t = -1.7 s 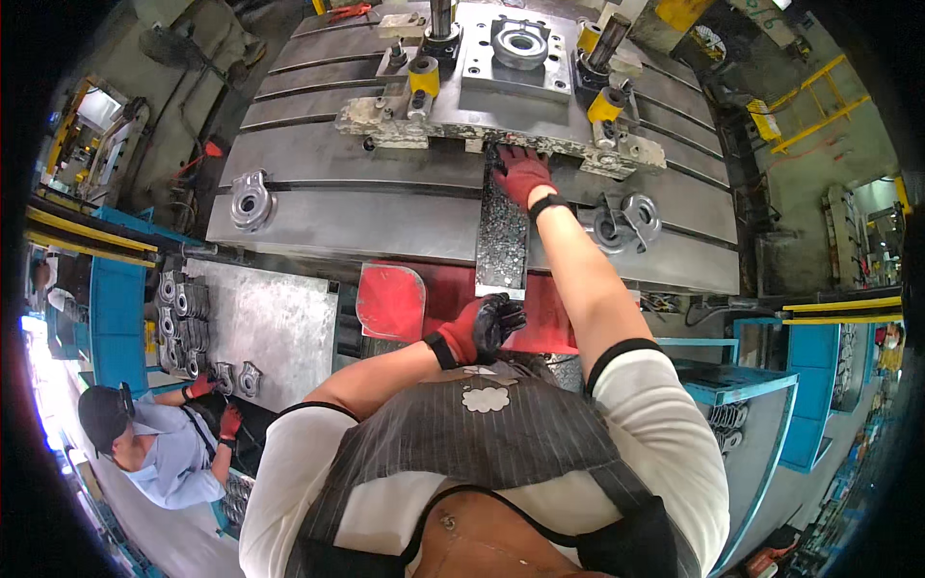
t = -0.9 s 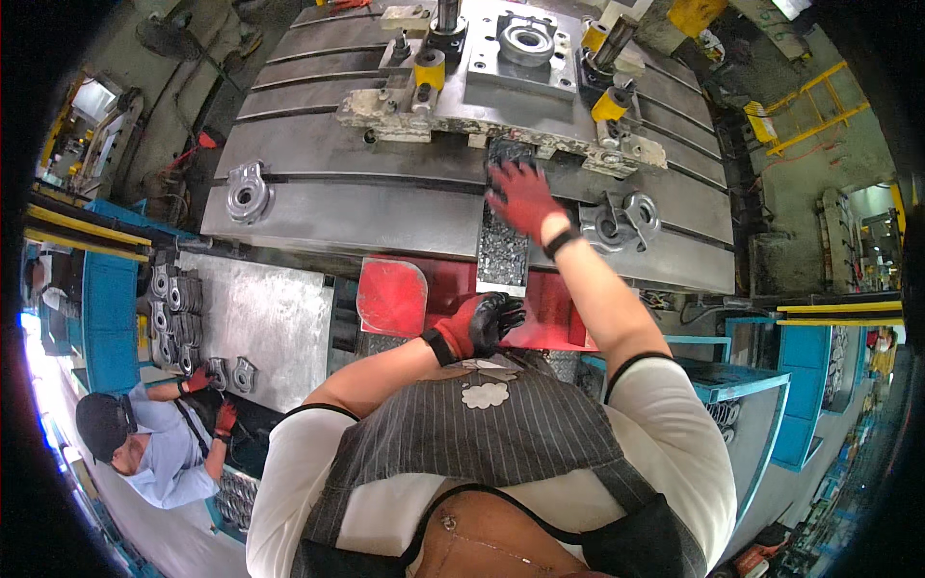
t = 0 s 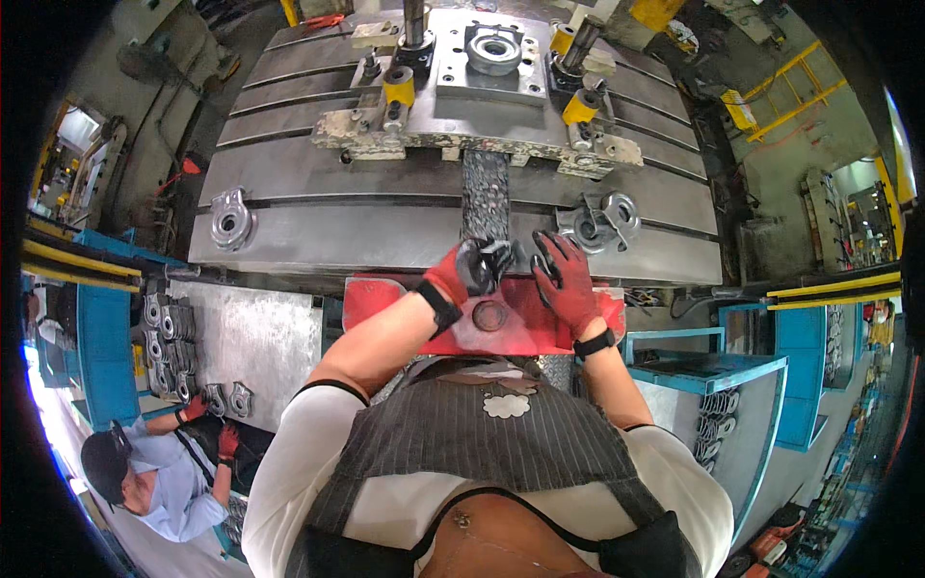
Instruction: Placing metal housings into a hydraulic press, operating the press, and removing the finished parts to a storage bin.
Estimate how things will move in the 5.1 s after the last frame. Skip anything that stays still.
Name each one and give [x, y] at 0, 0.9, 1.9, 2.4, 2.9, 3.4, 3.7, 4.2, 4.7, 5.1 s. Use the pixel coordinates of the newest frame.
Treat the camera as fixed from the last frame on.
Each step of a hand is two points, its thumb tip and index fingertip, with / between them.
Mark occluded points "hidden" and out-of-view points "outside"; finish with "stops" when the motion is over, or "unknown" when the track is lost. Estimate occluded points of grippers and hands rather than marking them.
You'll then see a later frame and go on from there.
long metal scrap tray: [486, 199] [485, 157] stops
stamped metal housing: [493, 51] [493, 51] [493, 51] [493, 51] [493, 51] [493, 51] [495, 47] [494, 34] [308, 163] [285, 207]
left hand: [488, 234]/[493, 244] [438, 221]/[464, 213] [370, 319]/[370, 306] [368, 314]/[365, 299] [324, 300]/[324, 288] [477, 79]/[466, 63] [514, 69]/[483, 29] [514, 57]/[476, 13] [324, 190]/[290, 150] [325, 226]/[301, 190]
right hand: [538, 271]/[544, 237] [623, 252]/[633, 216] [595, 326]/[596, 312] [597, 323]/[595, 311] [637, 313]/[642, 302] [624, 288]/[637, 281] [618, 294]/[632, 288] [615, 295]/[628, 286] [615, 287]/[625, 279] [628, 284]/[639, 274]

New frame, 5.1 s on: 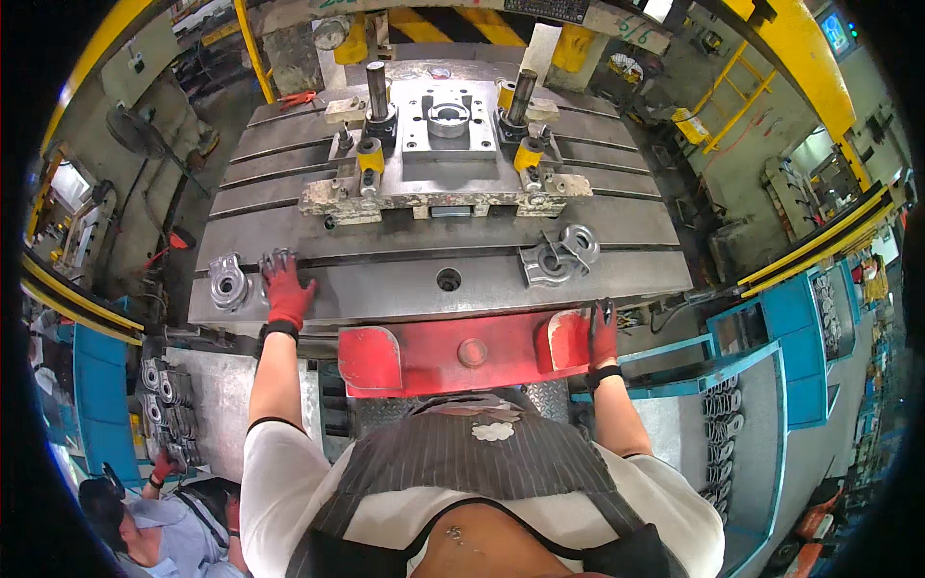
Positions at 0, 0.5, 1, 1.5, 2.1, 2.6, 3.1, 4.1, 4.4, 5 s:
stamped metal housing: [578, 246] [579, 244] [575, 242] [540, 187] [449, 106] [452, 114] [453, 114] [441, 117] stops
left hand: [316, 286]/[292, 253] [373, 302]/[345, 268] [373, 307]/[345, 271] [376, 305]/[347, 273] [379, 310]/[349, 274] [382, 308]/[348, 271] [382, 305]/[353, 273] [349, 367]/[350, 361] [346, 365]/[346, 360] [347, 367]/[342, 358]
right hand: [599, 306]/[609, 296] [596, 257]/[588, 237] [587, 258]/[585, 232] [560, 166]/[547, 164] [421, 125]/[437, 107] [430, 137]/[443, 112] [434, 133]/[453, 103] [571, 343]/[564, 341] [572, 334]/[563, 330] [576, 346]/[574, 332]

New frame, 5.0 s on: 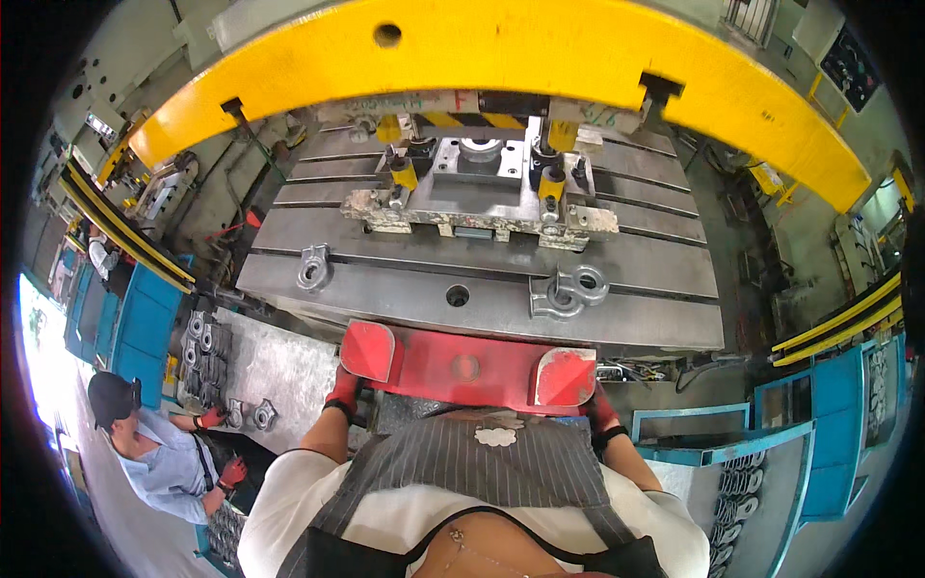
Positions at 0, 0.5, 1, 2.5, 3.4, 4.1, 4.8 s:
stamped metal housing: [480, 147] [480, 147] [481, 142] [482, 127] [304, 258] [285, 260] [285, 260]
stamped metal housing: [582, 286] [582, 286] [582, 286] [582, 286] [582, 286] [580, 282] [529, 214]
left hand: [359, 358]/[358, 351] [372, 218]/[361, 197] [491, 151]/[470, 127] [506, 147]/[477, 112] [326, 289]/[311, 255] [390, 313]/[373, 276] [393, 319]/[376, 280]
right hand: [584, 387]/[586, 373] [557, 362]/[577, 337] [559, 364]/[580, 340] [559, 362]/[581, 338] [561, 366]/[583, 339] [593, 312]/[600, 280] [552, 213]/[541, 205]

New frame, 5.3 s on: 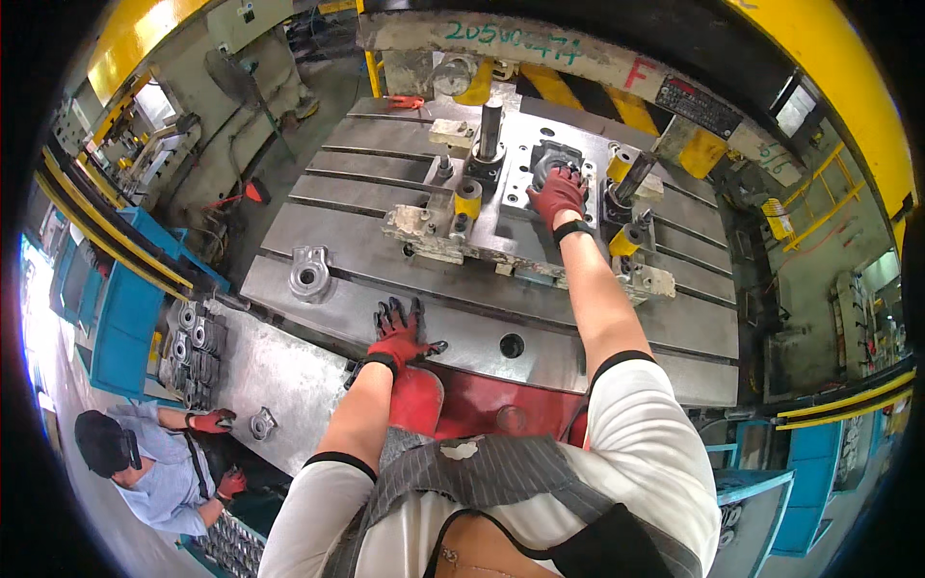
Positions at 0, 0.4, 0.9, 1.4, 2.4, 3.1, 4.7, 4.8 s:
stamped metal housing: [556, 166] [555, 170] [557, 175] [557, 175] [557, 175] [557, 175] [377, 240] [363, 273]
left hand: [431, 352]/[411, 309] [431, 355]/[410, 312] [436, 341]/[411, 297] [381, 395]/[386, 390] [386, 382]/[391, 375] [481, 224]/[470, 199] [389, 261]/[361, 219] [373, 294]/[353, 253]
right hand: [529, 191]/[556, 167] [530, 194]/[550, 168] [603, 334]/[608, 315] [616, 427]/[604, 423] [610, 425]/[601, 416] [590, 417]/[622, 395] [596, 416]/[623, 397] [597, 416]/[623, 397]

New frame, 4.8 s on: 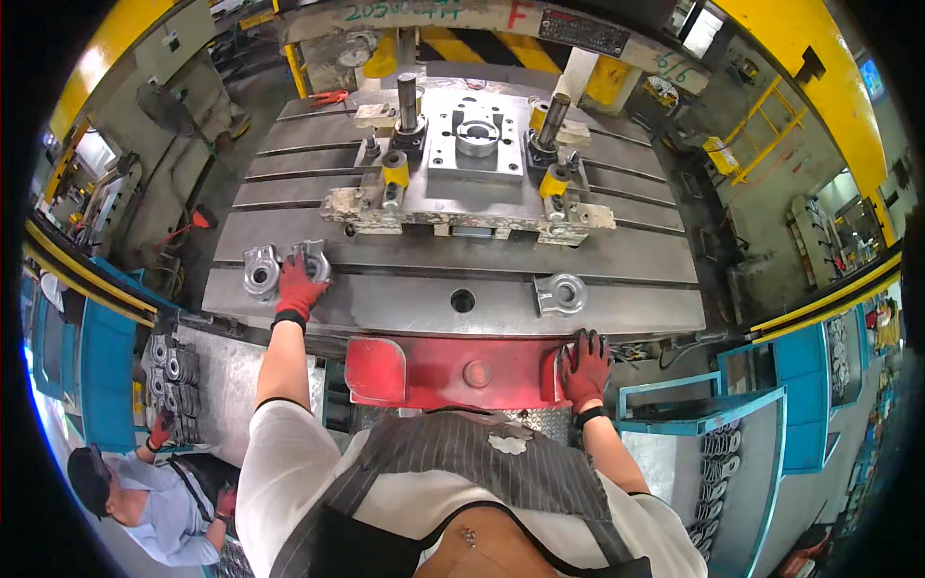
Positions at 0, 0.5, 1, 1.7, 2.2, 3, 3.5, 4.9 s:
stamped metal housing: [561, 295] [561, 295] [557, 292] [506, 120] [476, 130] stops
left hand: [325, 281]/[299, 246] [370, 298]/[347, 261] [384, 309]/[358, 272] [385, 313]/[360, 278] [380, 321]/[359, 281] [327, 309]/[327, 294] [339, 356]/[341, 352] [387, 319]/[358, 286]
right hand: [564, 356]/[586, 332] [564, 329]/[576, 300] [562, 322]/[566, 292] [490, 126]/[510, 130] [458, 158]/[474, 129] [619, 351]/[616, 344] [600, 368]/[597, 359] [500, 182]/[517, 154]

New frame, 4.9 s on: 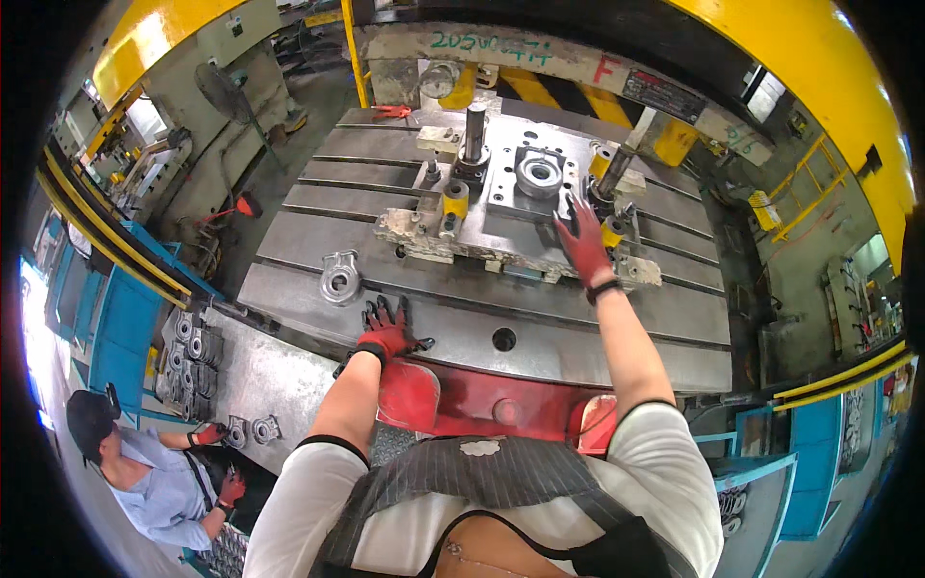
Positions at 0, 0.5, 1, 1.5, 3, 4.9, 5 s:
left hand: [423, 346]/[398, 308] [342, 373]/[344, 367] [397, 400]/[393, 386] [385, 412]/[381, 395] [546, 179]/[531, 140] [427, 298]/[438, 272] [426, 298]/[436, 271]
right hand: [554, 228]/[573, 201] [624, 427]/[623, 418] [613, 426]/[605, 419] [611, 419]/[604, 412] [594, 396]/[626, 383] [532, 540]/[534, 548] [529, 542]/[530, 550]

